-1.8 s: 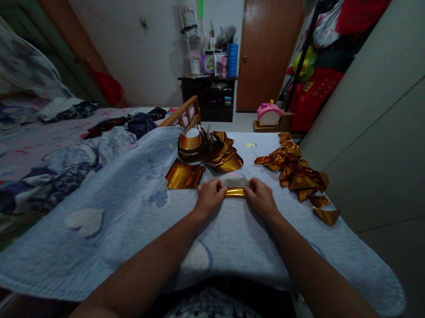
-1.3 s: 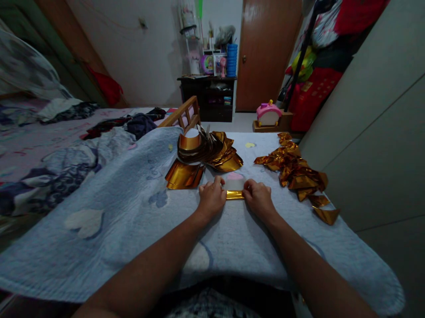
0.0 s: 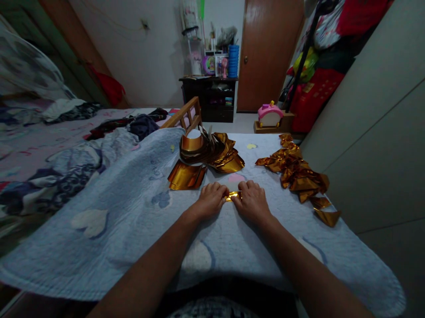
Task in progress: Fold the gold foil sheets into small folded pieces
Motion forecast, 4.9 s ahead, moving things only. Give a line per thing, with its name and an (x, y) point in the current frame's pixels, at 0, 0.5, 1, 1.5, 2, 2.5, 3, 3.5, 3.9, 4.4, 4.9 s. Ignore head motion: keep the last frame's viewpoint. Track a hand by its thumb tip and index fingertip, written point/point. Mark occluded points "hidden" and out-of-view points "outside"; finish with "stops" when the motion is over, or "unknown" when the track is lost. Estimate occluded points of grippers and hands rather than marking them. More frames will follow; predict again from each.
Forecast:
gold foil sheet with white backing: (232, 193) (238, 193) (238, 194) (236, 192) (238, 193) (238, 192) (239, 192) (244, 184) (233, 192) (229, 196) (230, 201)
left hand: (225, 199)/(227, 196) (224, 199)/(227, 196) (229, 201)/(229, 197) (230, 195)/(233, 196) (233, 191)/(231, 185) (235, 190)/(229, 183) (232, 190)/(230, 184) (227, 186)/(222, 176) (233, 188)/(234, 186) (227, 191)/(229, 181) (226, 191)/(229, 188)
right hand: (233, 195)/(239, 191) (248, 195)/(253, 186) (247, 197)/(246, 194) (242, 196)/(240, 196) (244, 190)/(243, 189) (244, 189)/(245, 187) (244, 189)/(247, 188) (251, 186)/(249, 185) (237, 198)/(236, 199) (236, 203)/(231, 201) (239, 205)/(233, 206)

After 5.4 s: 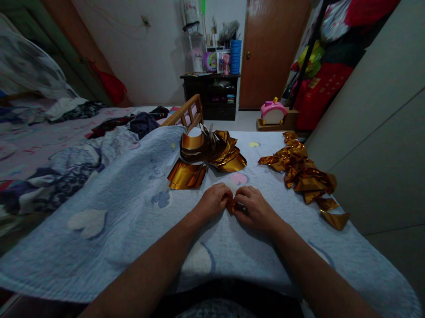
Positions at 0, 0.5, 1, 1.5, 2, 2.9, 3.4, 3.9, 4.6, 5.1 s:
gold foil sheet with white backing: (230, 204) (231, 200) (232, 199) (231, 200) (231, 201) (232, 201) (231, 196) (232, 192) (235, 182) (234, 186)
left hand: (226, 199)/(231, 201) (228, 208)/(230, 206) (231, 202)/(228, 206) (229, 201)/(228, 206) (228, 203)/(228, 201) (229, 204)/(228, 202) (228, 205)/(229, 180) (231, 204)/(232, 171) (237, 191)/(234, 184) (227, 187)/(223, 175)
right hand: (236, 210)/(233, 209) (235, 203)/(235, 207) (236, 202)/(238, 205) (237, 202)/(237, 201) (236, 202)/(237, 200) (236, 203)/(236, 194) (243, 204)/(239, 193) (237, 205)/(238, 180) (236, 197)/(238, 179) (237, 200)/(238, 181)

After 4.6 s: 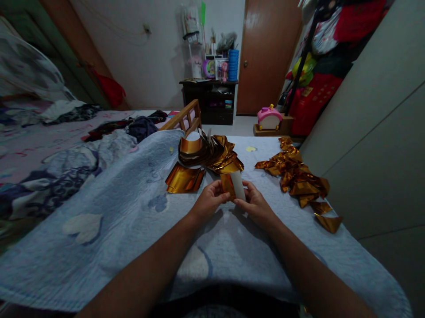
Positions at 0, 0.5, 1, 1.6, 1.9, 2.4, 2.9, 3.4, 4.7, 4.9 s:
gold foil sheet with white backing: (232, 186) (231, 190) (232, 188) (238, 188) (238, 188) (238, 199) (235, 205) (232, 204) stops
left hand: (235, 195)/(232, 188) (225, 191)/(221, 179) (228, 198)/(221, 179) (225, 205)/(233, 188) (226, 200)/(231, 199) (234, 211)/(234, 214) (233, 210)/(235, 211) (227, 211)/(228, 211) (229, 206)/(226, 209) (229, 205)/(226, 208)
right hand: (233, 200)/(236, 183) (234, 204)/(236, 185) (241, 193)/(247, 179) (246, 189)/(254, 177) (245, 191)/(251, 179) (244, 197)/(245, 182) (242, 209)/(237, 209) (235, 208)/(234, 212) (235, 204)/(235, 207) (235, 203)/(235, 206)

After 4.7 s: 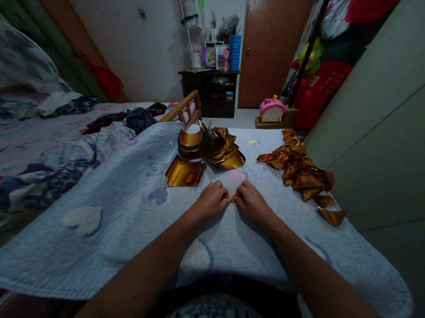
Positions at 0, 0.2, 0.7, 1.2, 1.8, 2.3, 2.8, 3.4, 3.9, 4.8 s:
gold foil sheet with white backing: (232, 197) (232, 197) (232, 197) (231, 196) (232, 196) (234, 196) (237, 191) (238, 193) (233, 187) (228, 197)
left hand: (230, 199)/(227, 202) (230, 198)/(227, 201) (230, 199)/(227, 199) (230, 198)/(226, 197) (229, 198)/(228, 196) (228, 198)/(227, 196) (228, 199)/(227, 197) (234, 199)/(232, 195) (235, 200)/(228, 168) (225, 176)/(224, 175)
right hand: (236, 197)/(236, 200) (236, 197)/(236, 199) (237, 197)/(235, 198) (235, 197)/(235, 199) (237, 198)/(227, 190) (241, 198)/(227, 189) (252, 187)/(246, 185) (246, 189)/(248, 188) (243, 188)/(243, 188) (237, 197)/(241, 202)

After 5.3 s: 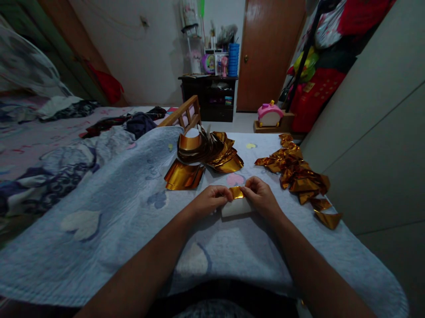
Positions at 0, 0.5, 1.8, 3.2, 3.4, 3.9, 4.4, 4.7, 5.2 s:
gold foil sheet with white backing: (236, 201) (230, 195) stops
right hand: (241, 189)/(245, 189) (240, 195)/(237, 193) (231, 200)/(232, 202) stops

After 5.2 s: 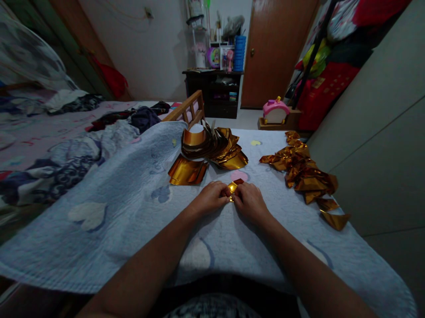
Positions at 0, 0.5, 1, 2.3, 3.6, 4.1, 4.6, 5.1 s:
gold foil sheet with white backing: (232, 190) (233, 190) (234, 191) (234, 196) (231, 205) (236, 187) (238, 186) (234, 189)
left hand: (229, 199)/(230, 198) (229, 199)/(229, 199) (229, 200)/(230, 198) (234, 179)/(236, 185) (236, 189)/(234, 184) (230, 199)/(238, 195) (231, 197)/(238, 193) (235, 204)/(238, 206)
right hand: (234, 196)/(236, 197) (233, 195)/(235, 193) (244, 198)/(243, 188) (241, 188)/(242, 187) (236, 201)/(238, 196) (242, 190)/(238, 190) (244, 189)/(243, 188) (241, 198)/(238, 200)

